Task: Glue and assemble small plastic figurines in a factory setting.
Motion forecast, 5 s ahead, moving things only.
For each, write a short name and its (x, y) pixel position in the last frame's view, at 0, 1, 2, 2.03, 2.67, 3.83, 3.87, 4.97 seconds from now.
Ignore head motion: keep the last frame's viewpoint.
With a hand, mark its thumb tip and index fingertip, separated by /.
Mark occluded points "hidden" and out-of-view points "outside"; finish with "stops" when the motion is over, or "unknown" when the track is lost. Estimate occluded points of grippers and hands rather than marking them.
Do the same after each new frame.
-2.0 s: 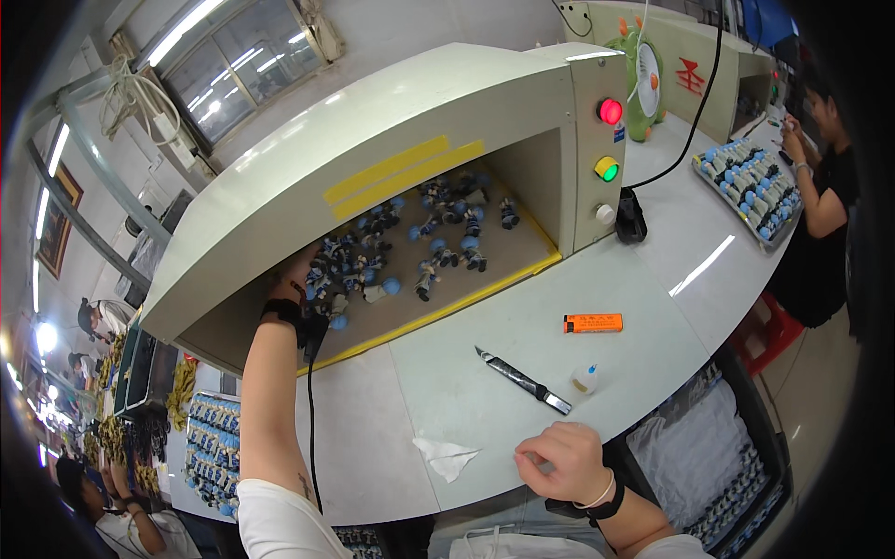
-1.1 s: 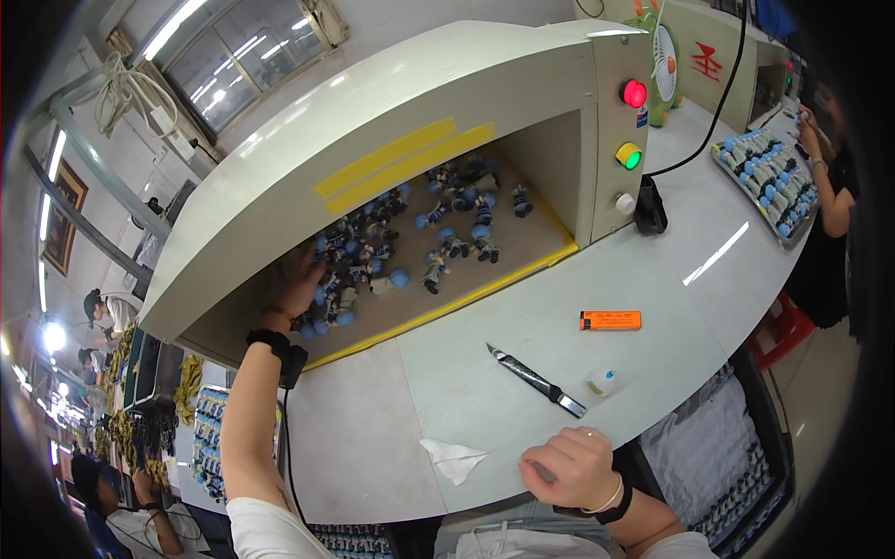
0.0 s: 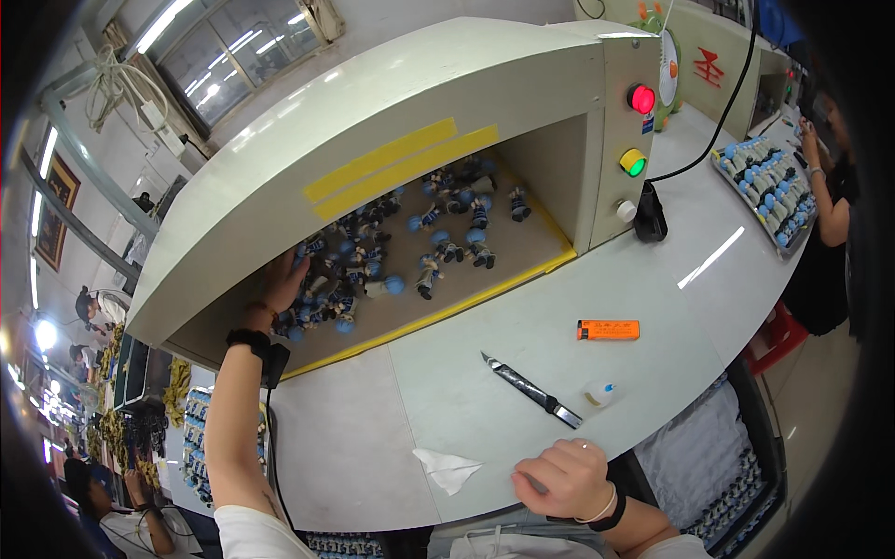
bunch of blue-capped figurines: hidden (730, 529) (745, 470) (748, 464) (462, 490) (380, 214) (385, 213) hidden
left hand: (312, 267)/(303, 242) (425, 331)/(427, 283) (484, 520)/(508, 478) (494, 521)/(520, 477) (485, 427)/(500, 448) (393, 209)/(387, 213) (392, 209)/(388, 213) (439, 417)/(423, 335)
right hand: (521, 472)/(527, 475) (671, 467)/(685, 456) (743, 460)/(758, 449) (742, 457)/(758, 447) (464, 494)/(455, 467) (449, 487)/(462, 449) (451, 486)/(462, 449) (598, 499)/(601, 492)

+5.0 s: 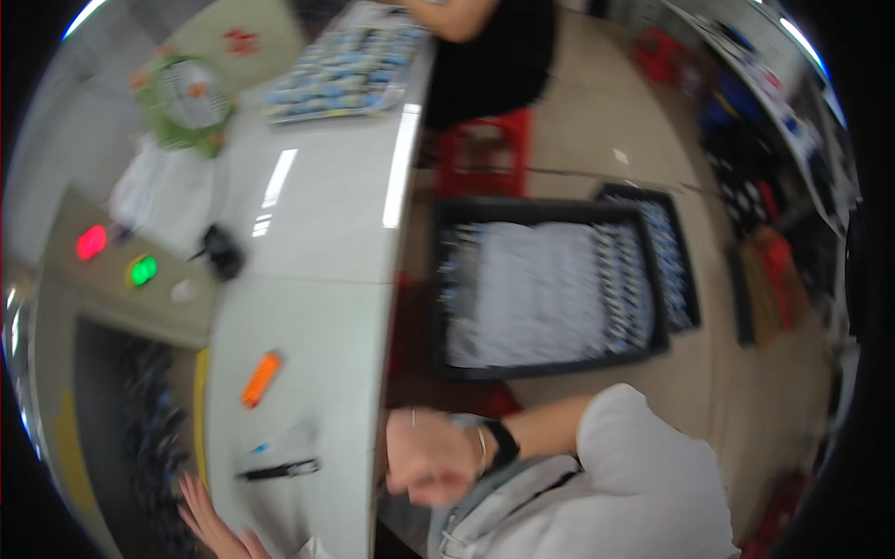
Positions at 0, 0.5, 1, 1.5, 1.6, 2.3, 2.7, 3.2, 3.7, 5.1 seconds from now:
bunch of blue-capped figurines: (614, 300) (623, 309) (624, 314) (626, 319) (627, 319) (627, 320) (628, 322) (629, 324) (617, 301) outside
left hand: (260, 528)/(200, 489) (382, 554)/(398, 525) (397, 553)/(408, 520) stops
right hand: (411, 488)/(398, 486) (620, 346)/(616, 306) (627, 355)/(617, 325) (621, 362)/(615, 327) (623, 363)/(616, 327) (626, 360)/(616, 325) (628, 359)/(625, 333) (625, 358)/(631, 336) (613, 317)/(634, 291) outside

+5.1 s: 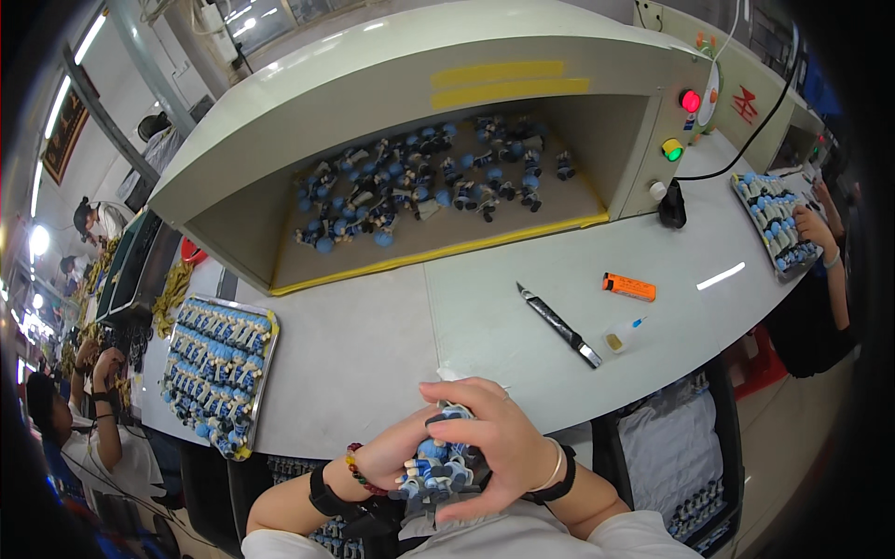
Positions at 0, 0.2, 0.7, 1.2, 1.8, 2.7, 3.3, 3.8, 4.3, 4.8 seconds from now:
bunch of blue-capped figurines: (441, 461) (446, 446) (392, 166) hidden hidden hidden hidden hidden hidden hidden
blue-capped plastic figurine: (530, 193) (530, 193) (530, 193) (530, 193) (530, 193) (530, 193) (530, 193) (530, 193) (530, 193) (546, 212)
left hand: (442, 408)/(476, 405) (445, 390)/(480, 395) (401, 125)/(422, 131) (449, 120)/(438, 113) (471, 171)/(467, 138) (474, 168)/(466, 139) (498, 167)/(488, 138) (507, 185)/(498, 146) (446, 185)/(438, 154) (538, 223)/(554, 204)
right hand: (440, 506)/(433, 433) (441, 480)/(444, 402) (550, 414)/(552, 402) (557, 423)/(564, 412) (556, 424)/(562, 418) (551, 422)/(558, 421) (546, 423)/(556, 424) (548, 424)/(556, 427) (538, 425)/(545, 424) (532, 425)/(541, 424)

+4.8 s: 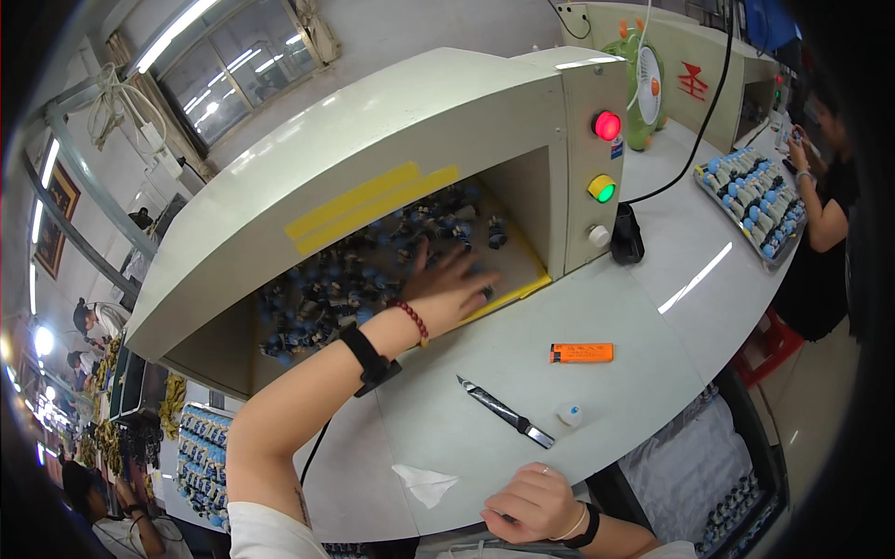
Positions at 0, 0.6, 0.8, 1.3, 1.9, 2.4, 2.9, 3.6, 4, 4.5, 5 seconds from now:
bunch of blue-capped figurines: hidden hidden hidden (735, 503) (729, 504) (729, 502) (732, 502) (739, 505) (636, 546) (368, 530) (274, 329)
left hand: (480, 300)/(495, 275) (464, 477)/(482, 428) (460, 549)/(470, 500) (419, 515)/(442, 495) stops
right hand: (488, 507)/(496, 506) (550, 540)/(549, 534) (677, 472)/(674, 476) (726, 507)/(748, 494) (708, 523)/(728, 495) (711, 523)/(726, 498) (715, 513)/(747, 478) (727, 508)/(756, 494) outside/(656, 528) (375, 553)/(334, 506) (261, 294)/(269, 281)

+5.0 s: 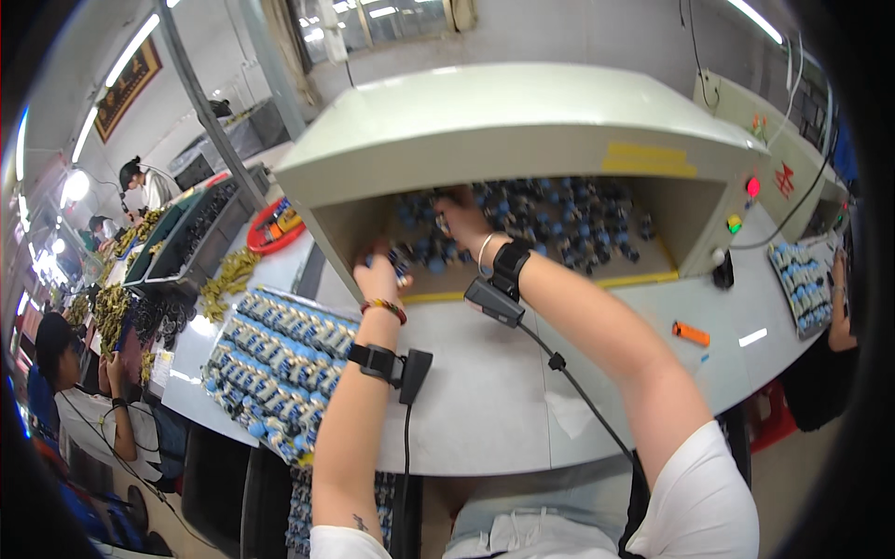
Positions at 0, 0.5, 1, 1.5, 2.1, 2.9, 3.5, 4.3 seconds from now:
bunch of blue-capped figurines: (424, 238) (405, 247) (415, 245) hidden hidden hidden hidden hidden
loose pile of blue-capped figurines: (510, 214) (510, 214) (510, 214) (510, 214) (480, 235) (474, 233) stops
left hand: (383, 238)/(381, 241) (420, 275)/(389, 246) (420, 264)/(398, 242) (433, 222)/(414, 210) (421, 204)/(402, 202) (416, 229)/(413, 208) (419, 216)/(408, 201) (429, 232)/(421, 205)
right hand: (435, 197)/(438, 190) (386, 219)/(389, 214) (443, 222)/(436, 211) (538, 469)/(525, 452) (601, 494)/(589, 483) (607, 479)/(601, 470) stops

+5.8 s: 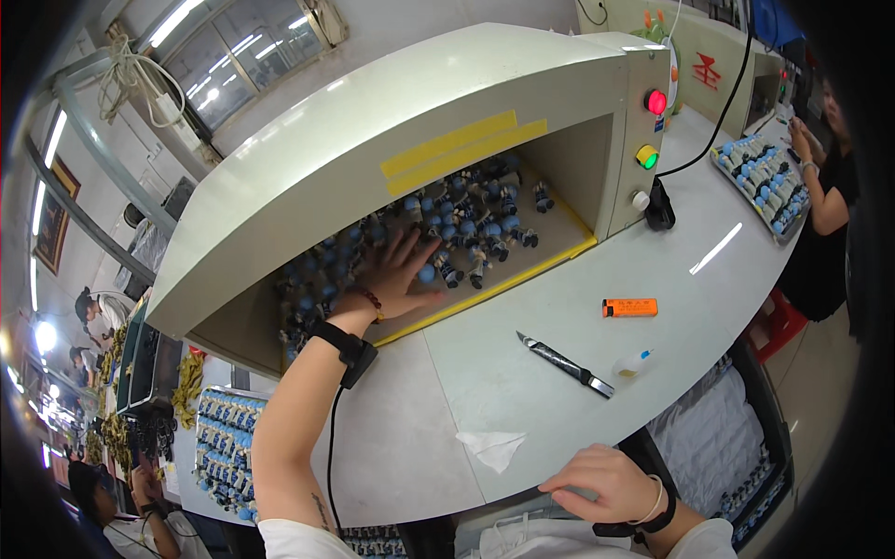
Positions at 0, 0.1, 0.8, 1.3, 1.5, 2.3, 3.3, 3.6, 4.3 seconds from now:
small bunch of blue-capped figurines: hidden hidden hidden (770, 456) (770, 456) (769, 442) (548, 514) (346, 313) (387, 272)
loose pile of blue-capped figurines: (350, 266) (343, 268) (327, 282) stops
left hand: (434, 291)/(432, 243) (427, 290)/(423, 244) (525, 530)/(552, 472) (466, 494)/(504, 480) (453, 491)/(496, 478) (446, 484)/(481, 478) (555, 500)/(557, 444) (338, 331)/(335, 303) (453, 304)/(435, 247)
right hand: (557, 498)/(548, 492) (555, 502)/(547, 496) (603, 510)/(603, 502) (742, 438)/(751, 430) (722, 501)/(740, 480) (762, 453)/(764, 451) (548, 488)/(534, 473) (399, 323)/(378, 299) (678, 422)/(718, 363)

